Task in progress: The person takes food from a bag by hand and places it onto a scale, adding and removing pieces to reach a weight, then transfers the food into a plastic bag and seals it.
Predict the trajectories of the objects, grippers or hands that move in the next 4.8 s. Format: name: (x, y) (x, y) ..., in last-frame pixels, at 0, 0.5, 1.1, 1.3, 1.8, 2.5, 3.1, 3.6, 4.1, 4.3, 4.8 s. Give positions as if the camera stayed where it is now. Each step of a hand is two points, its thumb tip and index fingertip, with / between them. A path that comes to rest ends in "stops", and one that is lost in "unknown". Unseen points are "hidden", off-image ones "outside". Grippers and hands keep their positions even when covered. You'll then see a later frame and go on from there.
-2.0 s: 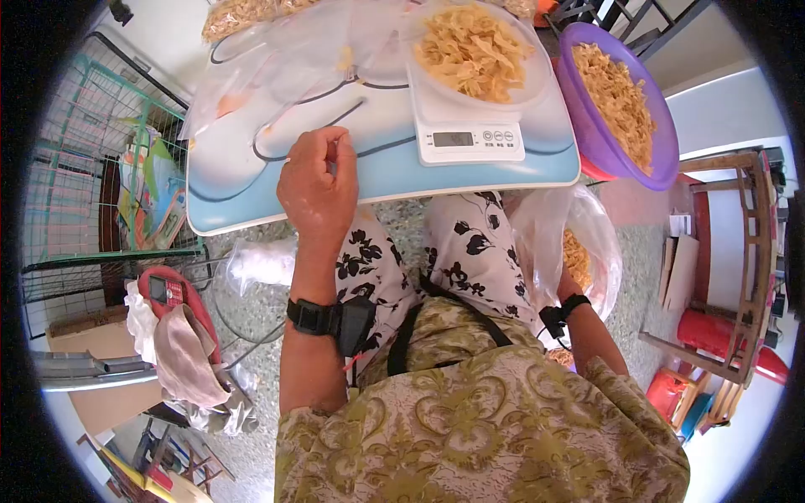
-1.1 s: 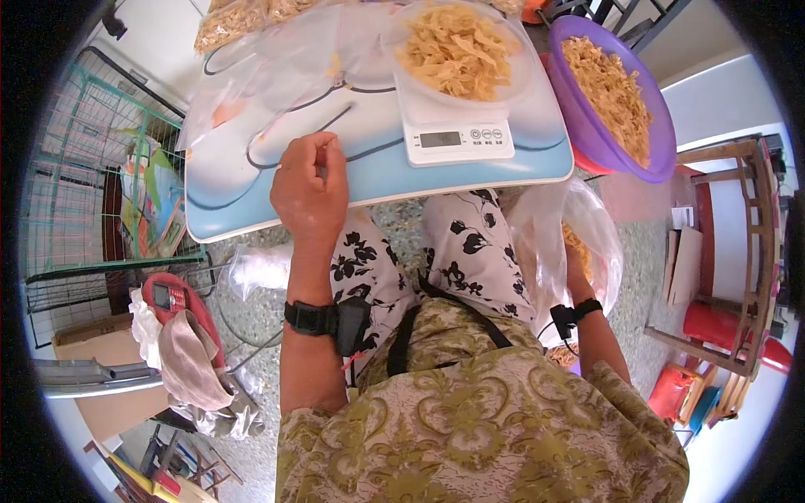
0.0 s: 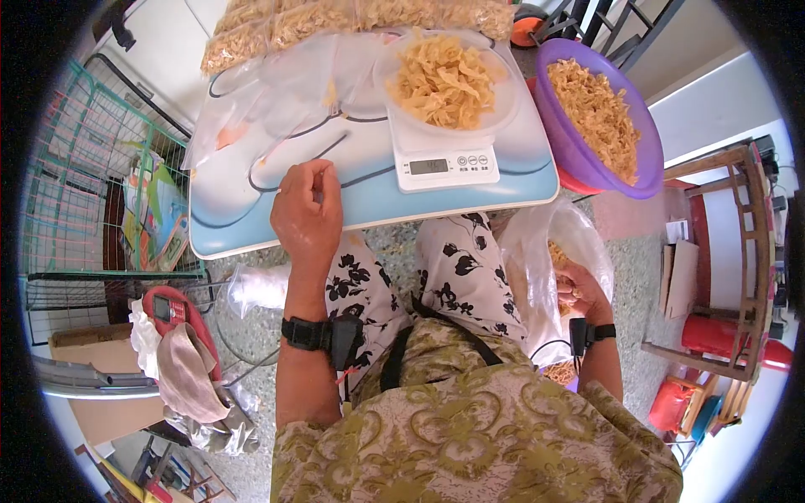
handful of dried yellow food strips: (565, 292) (585, 132) hidden hidden hidden hidden hidden hidden hidden hidden hidden
right hand: (563, 266)/(558, 270) (581, 103)/(570, 104) (516, 71)/(515, 61) (527, 112)/(522, 113) (518, 125)/(517, 123) stops

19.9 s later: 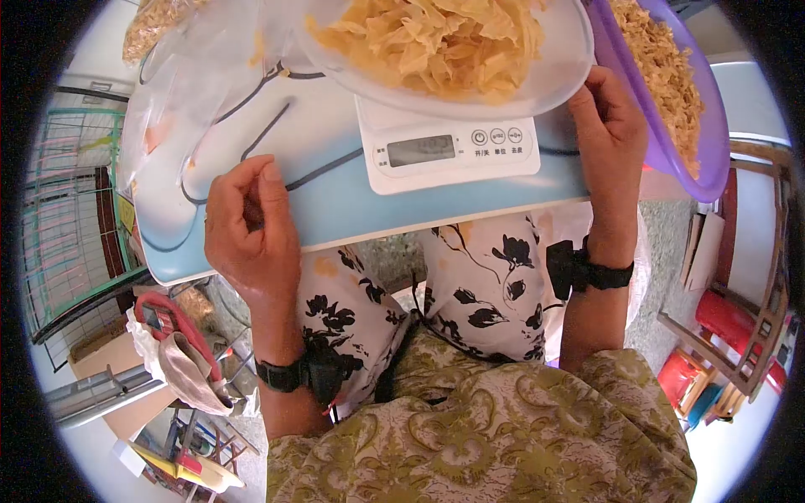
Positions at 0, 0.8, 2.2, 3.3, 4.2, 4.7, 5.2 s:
small bunch of dried yellow food strips: hidden hidden hidden hidden hidden (594, 252) (625, 261)
right hand: (569, 78)/(564, 71) (572, 77)/(566, 73) (557, 226)/(555, 214) (579, 226)/(568, 215) (578, 262)/(575, 260) (593, 259)/(594, 260) (642, 262)/(634, 258)

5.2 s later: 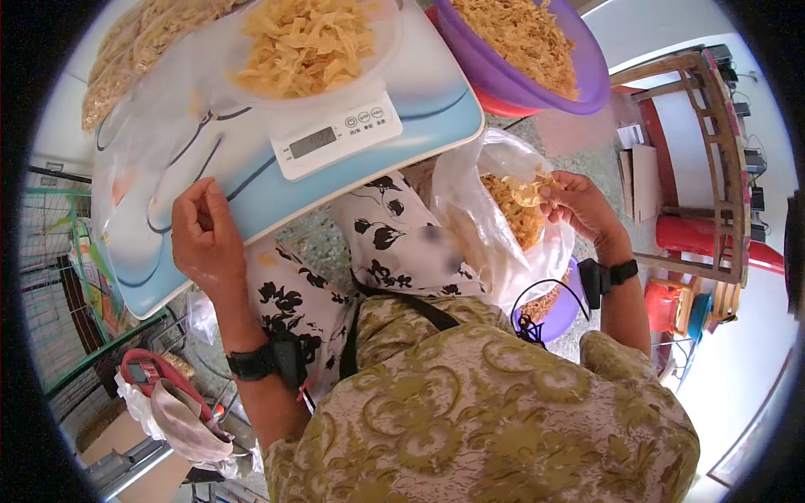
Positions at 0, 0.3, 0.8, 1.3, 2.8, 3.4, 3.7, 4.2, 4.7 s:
small bunch of dried yellow food strips: (530, 191) (547, 158) outside hidden hidden hidden hidden hidden hidden
right hand: (545, 186)/(539, 186) (566, 153)/(554, 151) outside (332, 18)/outside (427, 74)/(425, 67) stops

